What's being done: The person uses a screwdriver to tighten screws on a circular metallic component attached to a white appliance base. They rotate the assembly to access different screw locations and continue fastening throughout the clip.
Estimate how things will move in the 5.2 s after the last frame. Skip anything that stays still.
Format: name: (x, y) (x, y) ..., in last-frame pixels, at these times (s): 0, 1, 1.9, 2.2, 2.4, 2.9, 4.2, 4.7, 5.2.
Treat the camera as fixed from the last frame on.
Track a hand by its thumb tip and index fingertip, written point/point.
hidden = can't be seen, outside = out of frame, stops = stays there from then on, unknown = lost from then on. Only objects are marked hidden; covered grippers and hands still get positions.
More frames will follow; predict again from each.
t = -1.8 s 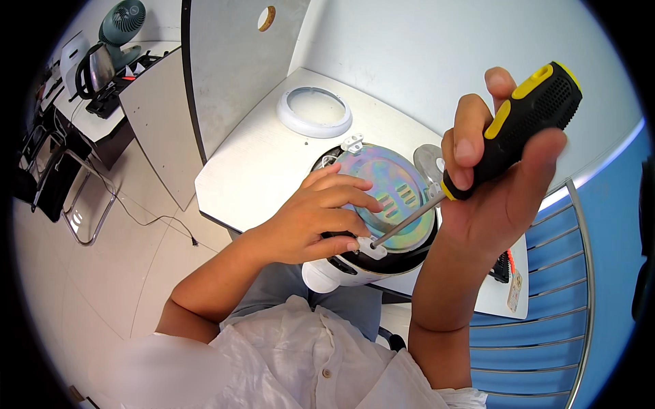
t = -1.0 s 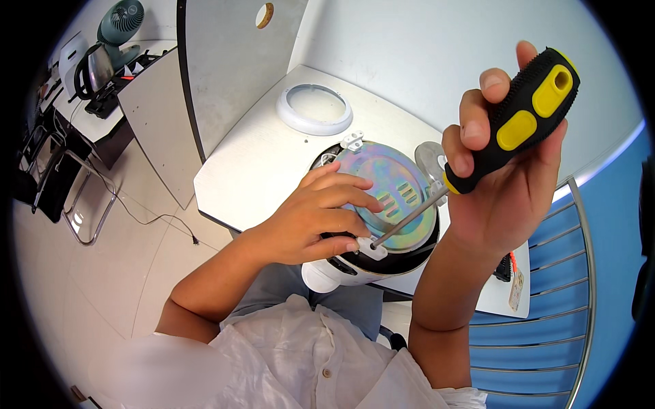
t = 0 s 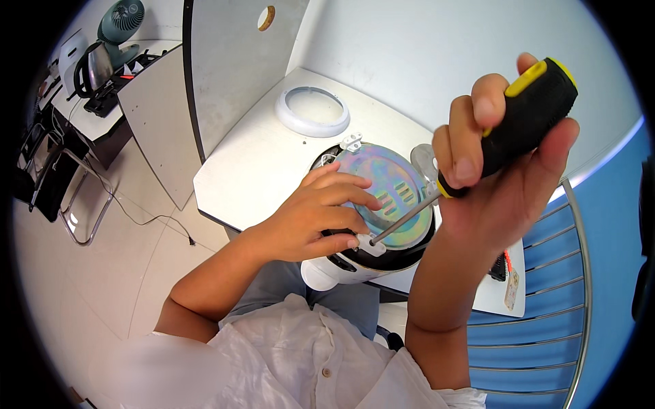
black and yellow screwdriver: (491, 146) (488, 142) (490, 142) (499, 159) (505, 161) (502, 157) (496, 138) (501, 145) (500, 151)
small metal screw: (372, 242) (372, 242) (373, 240) (373, 242) (372, 240) (368, 243) (372, 242) (373, 241) (383, 216)
right hand: (576, 141)/(521, 52) (569, 137)/(503, 51) (574, 154)/(507, 46) (569, 154)/(516, 52) (574, 161)/(530, 65) (574, 153)/(533, 65) (554, 115)/(512, 59) (571, 135)/(518, 60) (567, 140)/(513, 52)

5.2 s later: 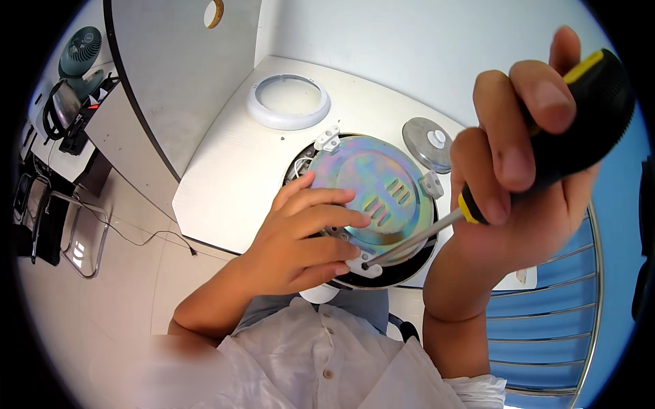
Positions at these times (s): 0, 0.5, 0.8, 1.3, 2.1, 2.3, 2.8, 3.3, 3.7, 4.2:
black and yellow screwdriver: (527, 162) (526, 147) (522, 147) (524, 148) (537, 146) (531, 149) (545, 181) (538, 169) (520, 142) (539, 161)
small metal screw: (365, 266) (361, 254) (361, 263) (366, 271) (368, 272) (368, 274) (367, 275) (372, 279) (376, 275) (379, 283)
right hand: (615, 150)/(543, 10) (617, 158)/(544, 6) (610, 139)/(522, 6) (610, 147)/(547, 33) (618, 155)/(564, 20) (627, 155)/(552, 5) unknown

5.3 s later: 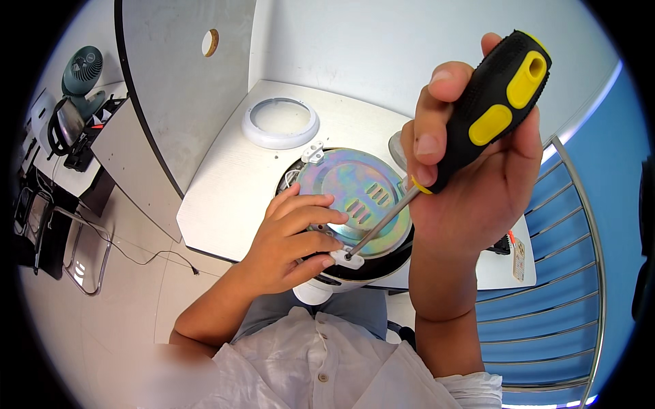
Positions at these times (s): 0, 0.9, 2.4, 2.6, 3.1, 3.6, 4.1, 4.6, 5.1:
black and yellow screwdriver: (466, 136) (563, 180) (370, 46) (351, 38) (349, 40) (368, 48) (367, 46) (374, 48) (364, 46)
small metal screw: (348, 257) (377, 224) hidden hidden (258, 165) stops
left hand: (328, 261)/(334, 251) (316, 197)/(305, 190) (292, 159)/(294, 142) (314, 178)/(331, 154) (311, 175)/(334, 158) (315, 178)/(336, 156) stops
right hand: (534, 109)/(482, 22) (608, 188)/(606, 141) (404, 11)/(360, 3) (393, 7)/outside (408, 6)/outside (434, 7)/outside (430, 0)/outside (437, 5)/outside (408, 1)/outside

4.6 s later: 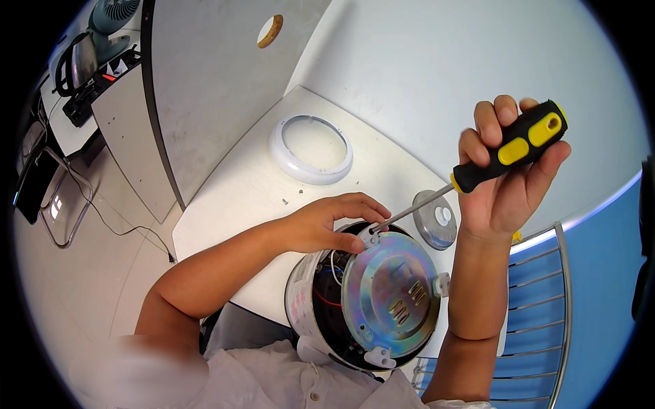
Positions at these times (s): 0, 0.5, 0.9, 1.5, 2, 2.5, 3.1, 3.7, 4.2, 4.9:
black and yellow screwdriver: (497, 157) (495, 157) (502, 164) (495, 152) (499, 156) (500, 160) (501, 165) (503, 163) (497, 157) (507, 167)
right hand: (575, 152)/(529, 86) (562, 140)/(520, 84) (575, 163)/(529, 95) (566, 147)/(513, 80) (559, 145)/(522, 89) (566, 152)/(518, 82) (564, 155)/(525, 100) (563, 151)/(529, 100) (576, 156)/(525, 93) (584, 165)/(538, 97)

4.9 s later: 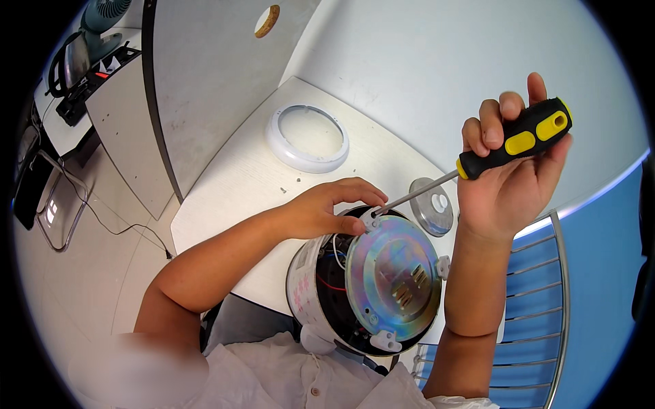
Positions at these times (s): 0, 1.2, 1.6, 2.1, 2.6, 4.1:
black and yellow screwdriver: (501, 148) (497, 140) (494, 134) (500, 147) (506, 152) (508, 162)
right hand: (577, 147)/(530, 82) (556, 121)/(522, 73) (568, 119)/(517, 78) (586, 155)/(532, 78) (580, 144)/(543, 93) (590, 168)/(549, 97)

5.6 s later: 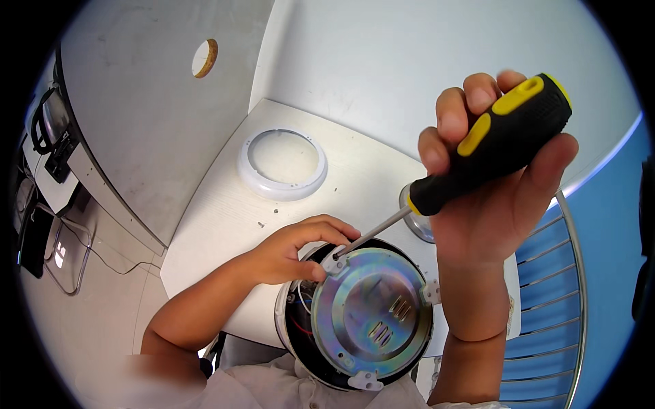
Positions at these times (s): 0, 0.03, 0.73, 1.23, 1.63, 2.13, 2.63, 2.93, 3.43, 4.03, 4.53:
black and yellow screwdriver: (472, 161) (472, 160) (480, 165) (472, 156) (478, 167) (478, 164) (471, 156) (478, 170) (484, 168) (514, 160) (584, 229)
small metal screw: (336, 257) (335, 257) (334, 257) (333, 259) (330, 260) (332, 260) (332, 259) (327, 261) (330, 262) (312, 256) hidden
left hand: (325, 282)/(351, 246) (325, 282)/(351, 247) (326, 282)/(351, 246) (326, 281)/(352, 246) (328, 283)/(350, 248) (327, 283)/(351, 247) (327, 282)/(352, 247) (328, 283)/(353, 245) (329, 285)/(354, 246) (312, 265)/(335, 240) (254, 203)/(251, 201)
right hand: (575, 144)/(498, 51) (572, 138)/(496, 51) (564, 136)/(505, 62) (562, 133)/(500, 54) (579, 167)/(508, 81) (581, 148)/(517, 70) (561, 131)/(504, 57) (582, 156)/(521, 72) (579, 148)/(520, 55) (614, 161)/(567, 47) (634, 249)/(634, 179)

